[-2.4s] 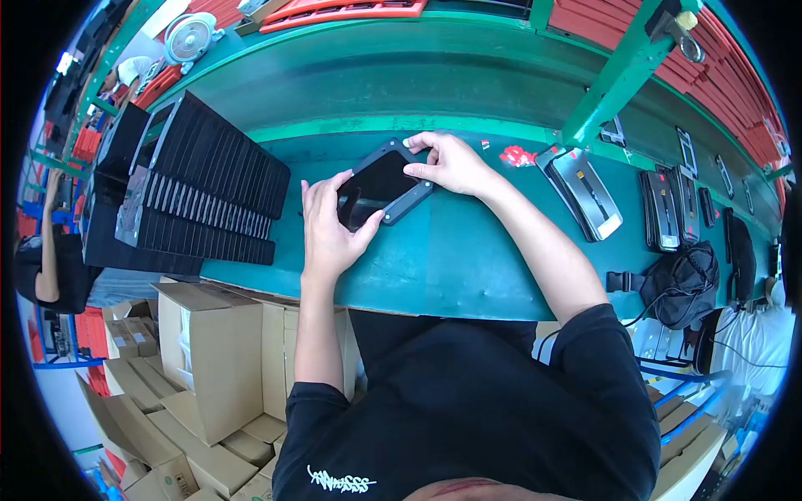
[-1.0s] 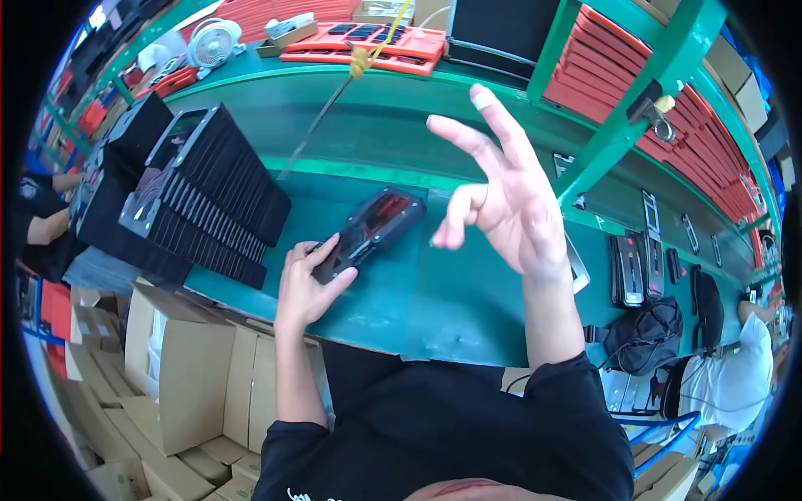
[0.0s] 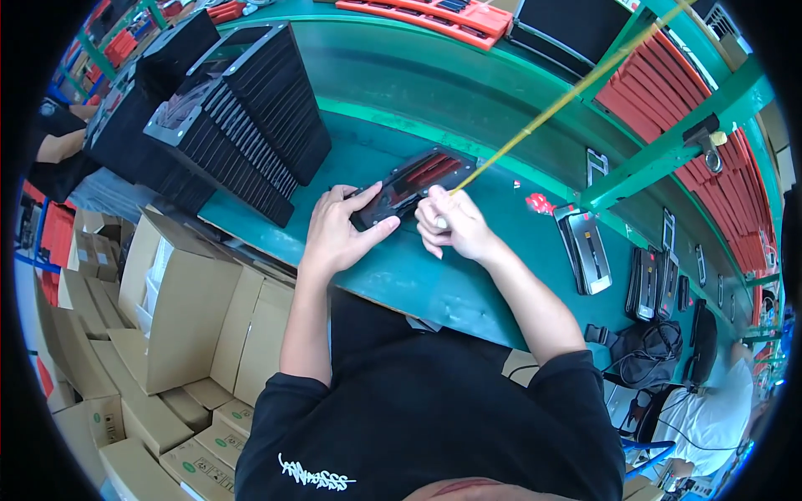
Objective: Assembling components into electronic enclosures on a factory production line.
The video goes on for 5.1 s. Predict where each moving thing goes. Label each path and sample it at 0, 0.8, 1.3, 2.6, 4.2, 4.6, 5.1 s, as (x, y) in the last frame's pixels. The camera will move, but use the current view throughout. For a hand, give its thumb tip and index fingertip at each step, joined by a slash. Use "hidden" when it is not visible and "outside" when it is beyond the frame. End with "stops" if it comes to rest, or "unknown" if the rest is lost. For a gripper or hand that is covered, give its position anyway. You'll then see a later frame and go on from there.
black fixture tray with phone screen: (411, 185) (403, 193) (239, 61) (181, 89) stops
thin metal tool on yellow cord: (436, 213) (431, 196) (605, 220) (618, 174) stops
silver phone mid-frame: hidden hidden hidden (519, 125) (413, 207) (417, 202) (417, 202)
phone screen panel with flex cable: (588, 250) (588, 250) (588, 250) (588, 250) (588, 250) (588, 250) (575, 235)
left hand: (391, 226)/(374, 190) (391, 231)/(376, 189) (237, 122)/(204, 67) (387, 264)/(368, 188) (392, 256)/(374, 186) (390, 252)/(380, 190) (386, 251)/(369, 184)
right hand: (438, 187)/(449, 227) (430, 170)/(445, 221) (641, 175)/(604, 226) (536, 132)/(542, 129) (434, 206)/(443, 201) (420, 292)/(416, 273) (571, 241)/(576, 225)

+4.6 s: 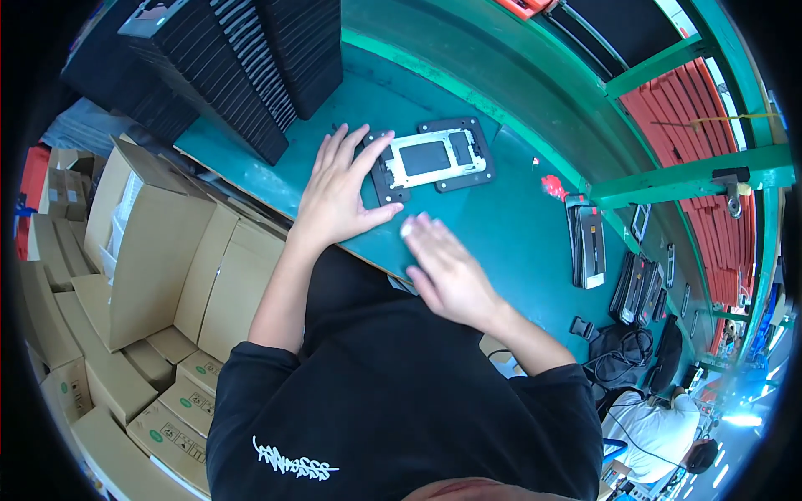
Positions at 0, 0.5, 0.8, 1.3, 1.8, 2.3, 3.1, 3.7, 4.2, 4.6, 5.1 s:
thin metal tool on yellow cord: (642, 128) (642, 128) (642, 128) (642, 128) (642, 128) (642, 128) (642, 128) (642, 128) (642, 128) (642, 128) (691, 217)
phone screen panel with flex cable: (590, 245) (581, 224) (580, 241) (447, 257) (435, 239) (436, 181) (456, 141) (447, 151) (438, 151) (438, 161) (443, 159)
left hand: (392, 207)/(394, 137) (388, 205)/(383, 128) (390, 204)/(375, 128) (455, 313)/(448, 232) (440, 271)/(457, 216) (387, 170)/(439, 169) (440, 165)/(430, 107) (426, 177)/(426, 120) (432, 174)/(432, 111) (387, 181)/(390, 137) (400, 204)/(409, 143)
right hand: (421, 257)/(420, 236) (580, 231)/(588, 216) (573, 268)/(585, 249) (460, 275)/(469, 244) (548, 179)/(550, 182) (459, 228)/(447, 236) (484, 124)/(472, 119) (462, 151)/(474, 127) (465, 150)/(476, 129) (467, 151)/(469, 132) (721, 224)/(688, 194)

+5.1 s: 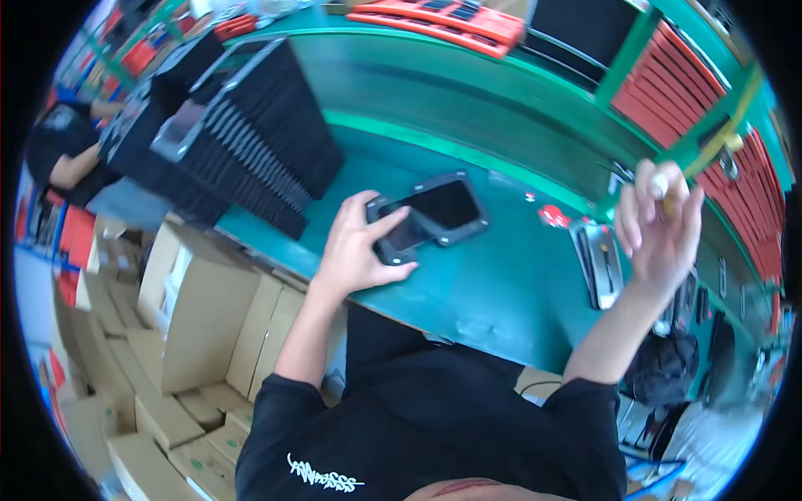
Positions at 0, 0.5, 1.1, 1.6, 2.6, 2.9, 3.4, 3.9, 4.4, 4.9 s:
black fixture tray: (426, 219) (199, 83) (165, 131) stops
thin metal tool on yellow cord: (660, 200) (646, 181) (628, 104) stops
phone screen panel with flex cable: (427, 217) (198, 79) (165, 126) stops
stack of black trays with screens: (261, 140) (261, 140) (254, 155) (284, 168) (278, 173) (259, 170) (179, 165) (183, 171) stops
stack of black trays with screens: (153, 169) (153, 169) (153, 169) (153, 169) (179, 161) (182, 156) (129, 150) stops
left hand: (405, 262)/(402, 208) (194, 138)/(166, 105) (223, 195)/(239, 182) (285, 266)/(262, 230) (171, 211)/(169, 208) (179, 221)/(183, 203) (175, 237)/(184, 208) (134, 202)/(131, 200) outside outside
right hand: (704, 193)/(651, 176) (686, 172)/(645, 141) (555, 243)/(560, 213) (342, 246)/(370, 142) (336, 263)/(387, 175) (316, 261)/(365, 174) (240, 235)/(272, 155) (288, 230)/(281, 195) (296, 240)/(291, 229) (290, 231)/(288, 226)

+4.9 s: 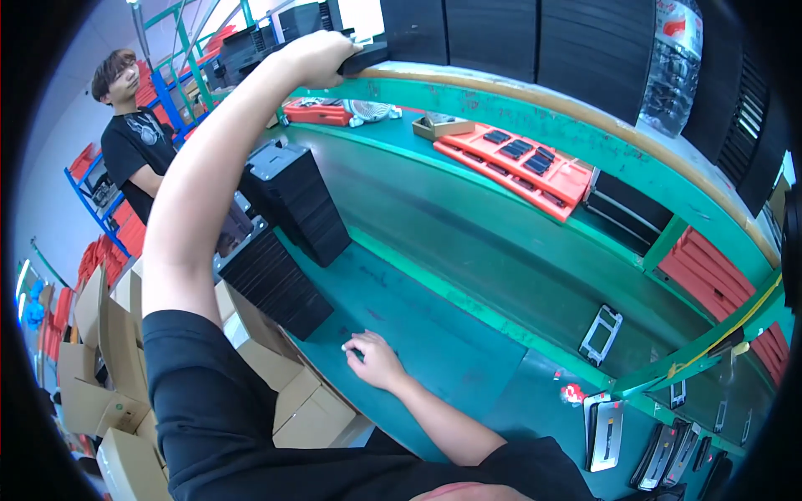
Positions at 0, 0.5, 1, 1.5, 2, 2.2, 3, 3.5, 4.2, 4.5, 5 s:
flat black cover plate: (357, 58) (334, 132) (331, 338) (232, 208) (249, 207) (247, 206) (212, 234) (227, 223) (234, 213) stops
stack of empty black trays: (301, 207) (301, 207) (301, 207) (301, 207) (301, 207) (301, 207) (301, 207) (288, 195) (422, 351) (450, 379) (416, 382)
black fixture tray: (276, 160) (276, 160) (276, 160) (276, 160) (276, 160) (276, 160) (276, 160) (276, 160) (412, 312) (436, 340) (426, 325)
silver phone mid-frame: (600, 334) (600, 334) (600, 334) (600, 334) (600, 334) (600, 334) (600, 334) (600, 334) (600, 334) (600, 334) (556, 297)
left hand: (332, 76)/(360, 47) (320, 182)/(309, 144) (242, 355)/(237, 314) (207, 212)/(228, 252) (217, 207)/(230, 220) (221, 215)/(216, 217) (241, 250)/(213, 222) (248, 242)/(229, 220) (228, 268)/(191, 231) (366, 418)/(342, 279) (355, 380)/(339, 251)
right hand: (348, 352)/(348, 346) (353, 170)/(334, 172) (361, 308)/(355, 300) (239, 173)/(282, 169) (262, 172)/(299, 170) (258, 174)/(291, 172) (331, 197)/(364, 159) (317, 230)/(355, 188) (432, 393)/(509, 323) (484, 391)/(498, 318) (565, 290)/(573, 291)

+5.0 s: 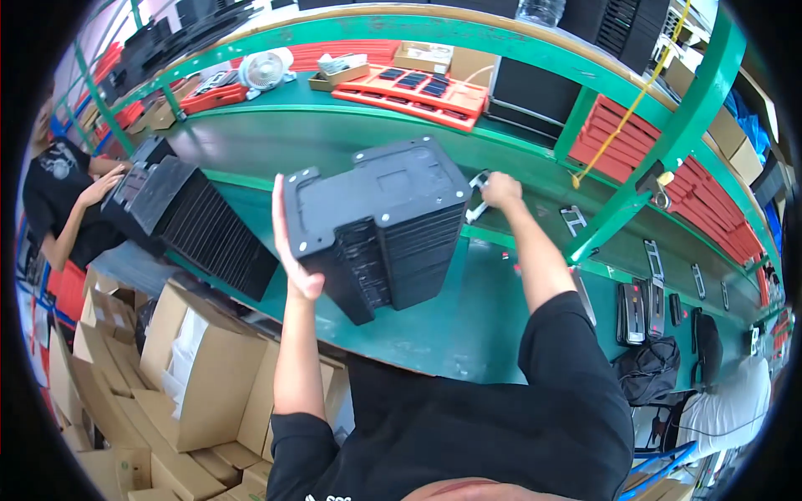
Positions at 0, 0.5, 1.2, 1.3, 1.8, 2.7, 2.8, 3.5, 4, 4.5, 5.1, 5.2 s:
stack of black trays with screens: (215, 232) (215, 232) (215, 232) (204, 228) (210, 213) stops
silver phone mid-frame: (477, 197) (370, 170) (368, 185) (367, 184) (364, 176) (382, 192) (382, 192) (382, 192) (382, 192) (382, 192) hidden hidden
phone screen panel with flex cable: hidden hidden hidden hidden hidden (566, 292) (519, 320) (438, 315) (436, 263) (372, 166) (373, 185) (373, 184)
left hand: (325, 279)/(274, 181) (321, 265)/(290, 173) (253, 265)/(194, 271) (256, 252)/(198, 263) (275, 213)/(218, 246) (425, 373)/(427, 348) (480, 375)/(475, 327) (444, 351)/(442, 305) (386, 305)/(431, 264) (360, 199)/(335, 118) (368, 215)/(350, 121) (367, 215)/(351, 122)
right hand: (484, 189)/(491, 189) (400, 140)/(418, 134) (401, 172)/(426, 170) (402, 170)/(427, 170) (403, 155)/(428, 150) (555, 317)/(562, 302) (525, 351)/(525, 332) (507, 276)/(503, 281) (465, 317)/(439, 284) (471, 153)/(453, 131) (429, 170)/(428, 137) (429, 172)/(429, 138)

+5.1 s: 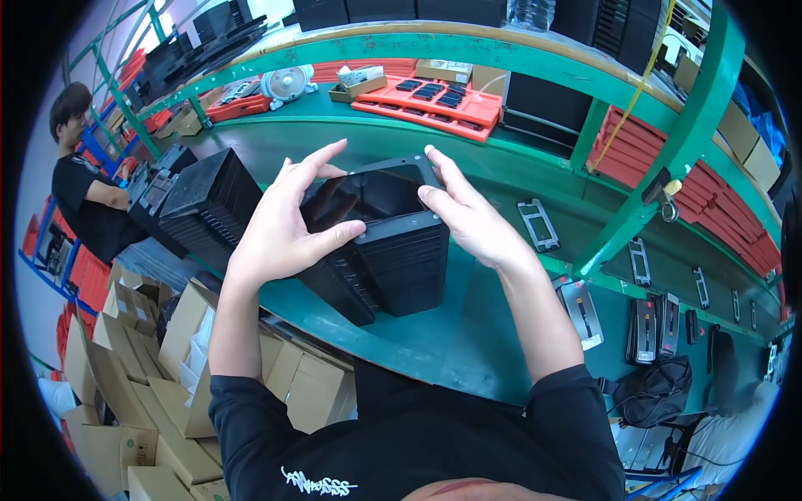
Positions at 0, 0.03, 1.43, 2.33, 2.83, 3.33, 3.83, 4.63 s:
thin metal tool on yellow cord: (581, 183) (581, 183) (588, 181) (431, 292) (582, 240) (581, 179) (581, 179) hidden
black fixture tray: (370, 203) (370, 203) (423, 229) (408, 236) (298, 266) (236, 302) (236, 302) hidden
phone screen panel with flex cable: (366, 200) (366, 199) (422, 224) (411, 229) hidden hidden hidden hidden
silver phone mid-frame: (538, 225) (538, 225) (538, 225) (538, 225) (538, 225) (499, 212) (409, 211) (405, 224)
left hand: (359, 229)/(344, 141) (359, 229)/(344, 142) (368, 289)/(368, 205) (367, 282)/(366, 207) (322, 281)/(314, 260) (354, 294)/(323, 200) (383, 306)/(317, 182) (288, 338)/(287, 263)
right hand: (422, 186)/(428, 152) (423, 187)/(429, 153) (588, 170)/(577, 175) (442, 301)/(425, 311) (617, 208)/(567, 227) (502, 201)/(499, 199) (443, 175)/(459, 173) (557, 250)/(562, 254)

